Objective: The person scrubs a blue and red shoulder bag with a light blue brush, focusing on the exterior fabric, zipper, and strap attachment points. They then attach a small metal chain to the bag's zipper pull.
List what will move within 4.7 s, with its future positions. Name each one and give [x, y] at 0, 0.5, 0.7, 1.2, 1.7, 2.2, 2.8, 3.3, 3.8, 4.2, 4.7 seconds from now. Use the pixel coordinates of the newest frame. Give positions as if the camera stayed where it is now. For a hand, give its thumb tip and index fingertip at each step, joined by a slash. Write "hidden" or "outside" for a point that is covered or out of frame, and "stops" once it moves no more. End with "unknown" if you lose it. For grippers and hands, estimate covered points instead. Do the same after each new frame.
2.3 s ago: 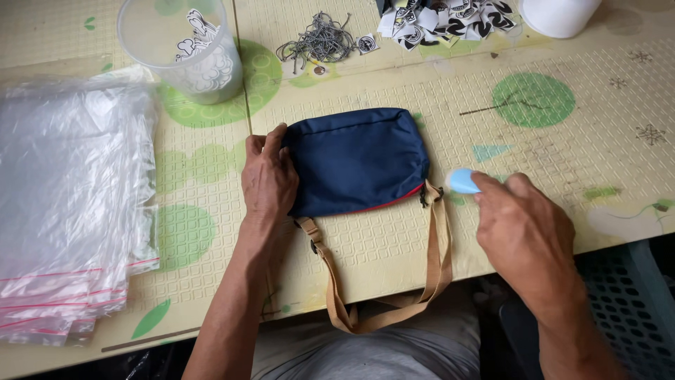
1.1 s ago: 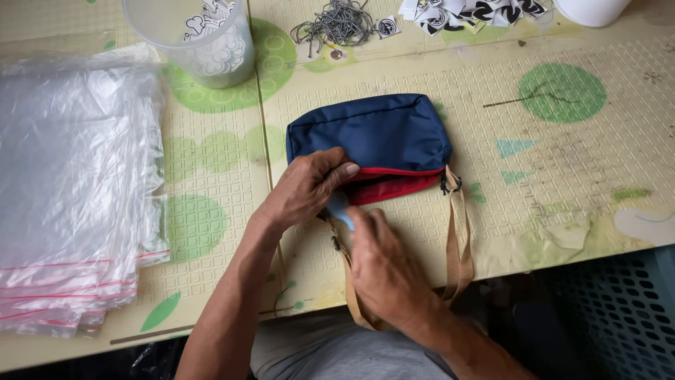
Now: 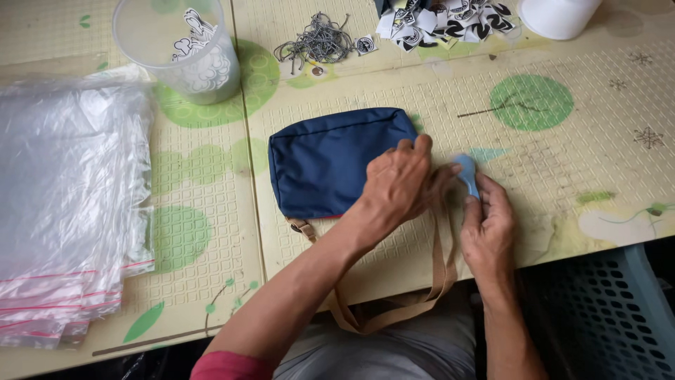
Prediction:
navy and red shoulder bag: [340, 161] [411, 136] [430, 131] [341, 183] [336, 186] [346, 185] stops
light blue brush: [472, 188] [488, 181] [475, 190] [417, 154] [309, 149] [313, 162] [312, 162] [301, 170] [288, 199] [304, 144] [381, 133]
left hand: [454, 172]/[423, 159] [474, 170]/[471, 135] [380, 142]/[369, 131] [288, 215]/[263, 200] [299, 217]/[260, 198] [274, 170]/[264, 169] [259, 163]/[256, 174] stops
right hand: [472, 194]/[477, 172] [479, 187]/[475, 189] [470, 193]/[466, 199] [409, 160]/[415, 151] [310, 152]/[298, 145] [317, 165]/[301, 154] [316, 165]/[303, 156] [303, 170]/[289, 165] [289, 200]/[275, 200] [310, 150]/[294, 140] [386, 138]/[376, 133]

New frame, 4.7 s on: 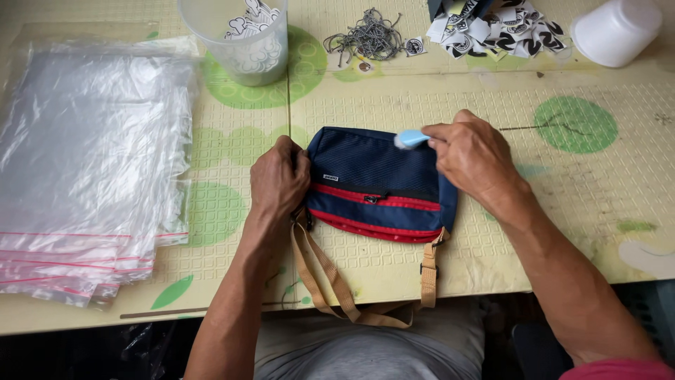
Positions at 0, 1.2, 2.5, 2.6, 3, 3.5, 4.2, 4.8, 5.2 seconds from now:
light blue brush: [427, 137] [464, 204] [416, 189] [420, 286] [416, 140] [400, 138] [364, 251] [349, 196] [341, 203]
left hand: [303, 153]/[296, 158] [411, 188]/[413, 139] [388, 108]/[397, 134] [391, 108]/[396, 134] [350, 134]/[353, 120] [339, 128]/[342, 121] [333, 125]/[338, 119] [331, 126]/[334, 112] [332, 125]/[334, 112]
right hand: [433, 143]/[422, 137] [474, 196]/[454, 200] [426, 201]/[408, 194] [422, 268]/[396, 271] [416, 153]/[402, 136] [398, 154]/[384, 139] [370, 243]/[346, 245] [362, 200]/[340, 195] [344, 207]/[323, 198]

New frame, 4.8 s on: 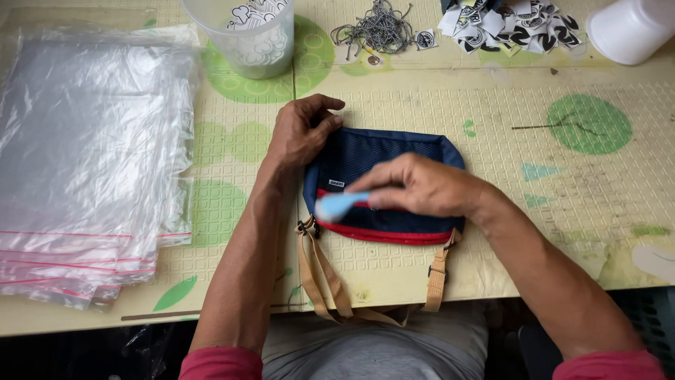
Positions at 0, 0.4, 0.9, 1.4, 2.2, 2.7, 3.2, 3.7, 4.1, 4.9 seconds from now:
light blue brush: [359, 197] [350, 204] [480, 234] [353, 211] [444, 306] [490, 248] [480, 252] [423, 260] [354, 249] [417, 247]
left hand: [339, 122]/[342, 108] [340, 122]/[343, 108] [339, 125]/[348, 111] [339, 124]/[347, 110] [337, 122]/[346, 109] [367, 178]/[362, 166] [353, 228]/[354, 220] [343, 197]/[350, 196] [340, 192]/[347, 197] [341, 192]/[349, 197]
right hand: [372, 201]/[350, 195] [353, 209]/[331, 199] [495, 241]/[460, 225] [365, 218]/[344, 203] [458, 310]/[425, 291] [499, 264]/[488, 235] [490, 275]/[486, 238] [437, 281]/[422, 251] [367, 262]/[348, 236] [356, 229]/[340, 204]

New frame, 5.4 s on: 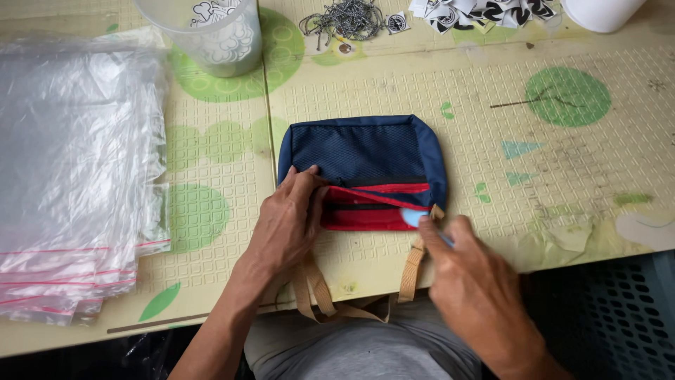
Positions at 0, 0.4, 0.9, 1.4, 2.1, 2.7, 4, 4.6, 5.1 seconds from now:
navy and red shoulder bag: [363, 172] [366, 173] [369, 173] [365, 171] [370, 164] [366, 159] stops
light blue brush: [435, 231] [407, 272] [364, 212] [361, 236] [416, 207] [458, 184] [429, 213] [381, 238] [388, 264]
left hand: [324, 193]/[321, 190] [333, 204]/[330, 198] [337, 210]/[338, 209] [331, 202]/[329, 200] [358, 211]/[347, 190] [398, 154]/[405, 125] [386, 189]/[380, 188] [379, 173]/[369, 183] [383, 181]/[391, 176]
right hand: [445, 261]/[419, 220] [433, 279]/[406, 244] [365, 221]/[362, 203] [376, 242]/[347, 225] [436, 199]/[432, 190] [457, 211]/[445, 176] [459, 240]/[441, 210] [407, 255]/[382, 226] [412, 285]/[390, 251]

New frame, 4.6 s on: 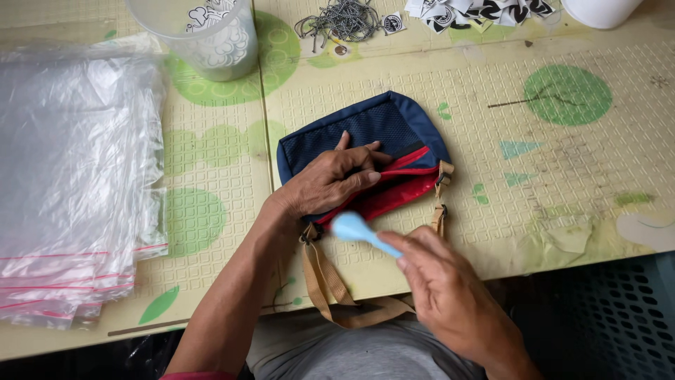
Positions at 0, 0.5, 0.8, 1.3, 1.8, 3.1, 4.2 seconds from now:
navy and red shoulder bag: [364, 159] [361, 158] [363, 171] [363, 179] [361, 184] [361, 178] [361, 177]
light blue brush: [376, 241] [383, 267] [394, 287] [437, 159] [325, 121] [496, 221] [381, 277]
left hand: [374, 176]/[365, 185] [378, 183]/[387, 178] [368, 201]/[360, 206] [396, 203]/[394, 170] [391, 202]/[400, 155] [394, 203]/[398, 152] [338, 139]/[366, 128]
right hand: [402, 258]/[376, 229] [407, 288]/[385, 253] [430, 304]/[400, 280] [457, 179]/[435, 152] [338, 120]/[318, 111] [525, 227]/[495, 214] [408, 281]/[380, 264]

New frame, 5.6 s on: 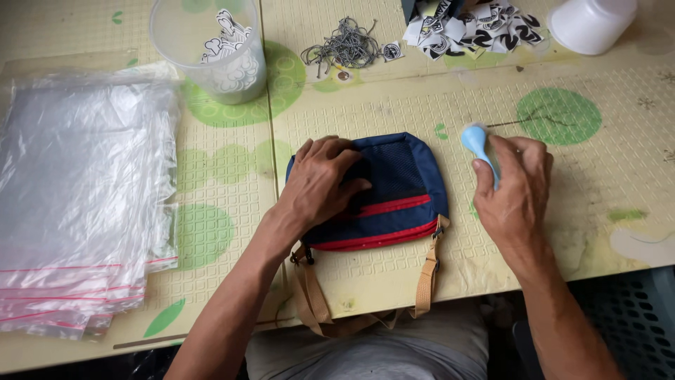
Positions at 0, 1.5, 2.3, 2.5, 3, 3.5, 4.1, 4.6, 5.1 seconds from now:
small metal chain: hidden outside [350, 119] [350, 119] [355, 118] [360, 129] [356, 123] [349, 116] [349, 117]
left hand: [369, 187]/[361, 159] [327, 84]/[330, 82] [352, 122]/[346, 107] [355, 122]/[344, 103] [348, 109]/[338, 89] [352, 117]/[347, 93] [346, 111]/[341, 96] [346, 114]/[340, 103] [345, 114]/[340, 98]
right hand: [476, 163]/[487, 137] outside [347, 106]/[350, 111] [349, 103]/[349, 107] [352, 105]/[350, 110] [348, 113]/[361, 111] [361, 96]/[354, 110] [347, 121]/[351, 117] [349, 121]/[350, 120]

